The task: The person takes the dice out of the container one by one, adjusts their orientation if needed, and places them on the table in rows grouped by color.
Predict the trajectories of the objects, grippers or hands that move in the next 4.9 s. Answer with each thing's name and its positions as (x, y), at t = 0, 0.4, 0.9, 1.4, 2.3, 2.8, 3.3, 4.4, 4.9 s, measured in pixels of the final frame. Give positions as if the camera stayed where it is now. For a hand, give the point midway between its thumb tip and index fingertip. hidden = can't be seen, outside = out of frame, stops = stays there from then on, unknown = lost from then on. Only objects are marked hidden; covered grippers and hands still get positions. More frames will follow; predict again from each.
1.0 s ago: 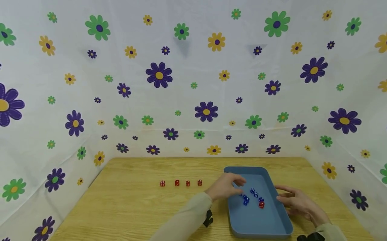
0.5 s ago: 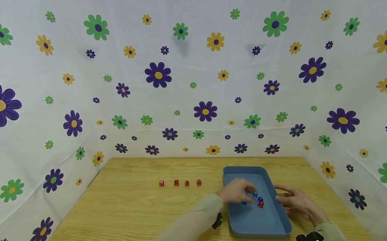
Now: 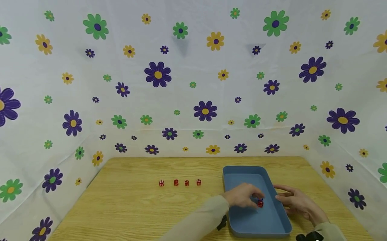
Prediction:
red die: (260, 204) (256, 215) (256, 215) (257, 215) (237, 195) (211, 190) (187, 184) (151, 183) (150, 183)
blue die: (260, 199) (263, 199) (269, 198) stops
left hand: (252, 198) (253, 199) (252, 206) (250, 208) (230, 188) (206, 183) (183, 177) (149, 177) (148, 178)

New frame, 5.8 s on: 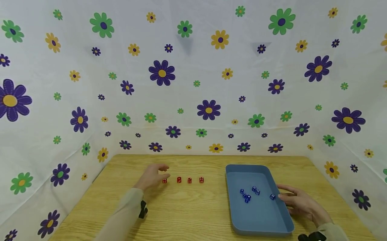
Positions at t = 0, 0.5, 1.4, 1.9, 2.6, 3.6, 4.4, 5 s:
small blue die: (242, 191) (242, 191) (242, 191) (242, 191) (242, 191) (240, 193) (228, 183) (217, 188)
left hand: (166, 168) (180, 169) (208, 171) (222, 178) (231, 184) (233, 187) (222, 179) (212, 182)

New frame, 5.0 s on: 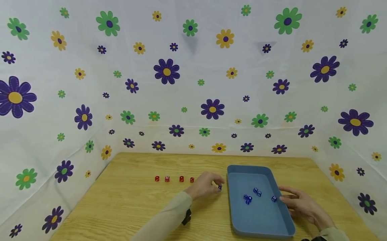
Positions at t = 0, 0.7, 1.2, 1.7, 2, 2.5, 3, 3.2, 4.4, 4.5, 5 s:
small blue die: (220, 188) (212, 191) stops
left hand: (215, 182) (207, 185) (207, 185) (208, 182) (213, 179) (223, 178) (230, 183) (234, 186) (239, 192) (239, 192) (237, 189)

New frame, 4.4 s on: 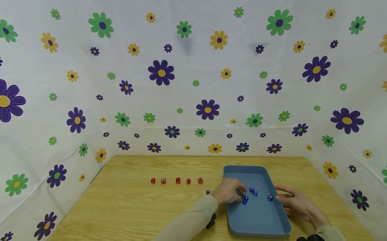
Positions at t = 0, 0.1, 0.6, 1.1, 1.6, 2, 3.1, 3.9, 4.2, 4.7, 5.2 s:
small blue die: (243, 196) (243, 196) (241, 194) (229, 188) (213, 186) (202, 185) (196, 191) stops
left hand: (235, 192) (235, 192) (234, 189) (223, 184) (208, 182) (198, 181) (192, 186) (199, 179) (211, 177) (229, 184) (236, 192)

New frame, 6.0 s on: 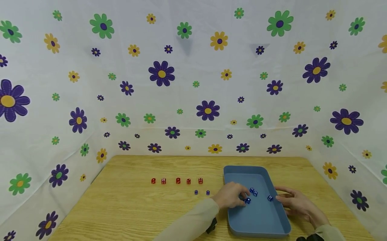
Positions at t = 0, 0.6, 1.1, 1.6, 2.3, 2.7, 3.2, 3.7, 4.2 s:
small blue die: (245, 202) (241, 195) (230, 189) (216, 186) (194, 185) (188, 189) (187, 191) stops
left hand: (239, 195) (235, 190) (225, 184) (213, 180) (192, 179) (185, 183) (184, 185) (184, 184) (194, 177)

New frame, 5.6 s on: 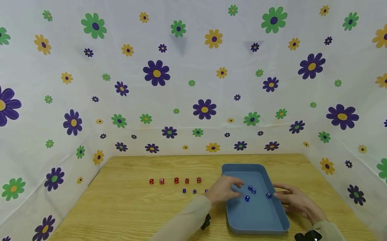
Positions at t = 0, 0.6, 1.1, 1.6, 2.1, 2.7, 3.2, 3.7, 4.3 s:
blue die: (247, 198) (247, 198) (247, 198) (246, 197) (238, 190) (215, 182) (184, 185) (173, 190) (173, 191)
left hand: (234, 186) (239, 190) (241, 193) (240, 192) (231, 184) (210, 175) (180, 178) (171, 184) (171, 185)

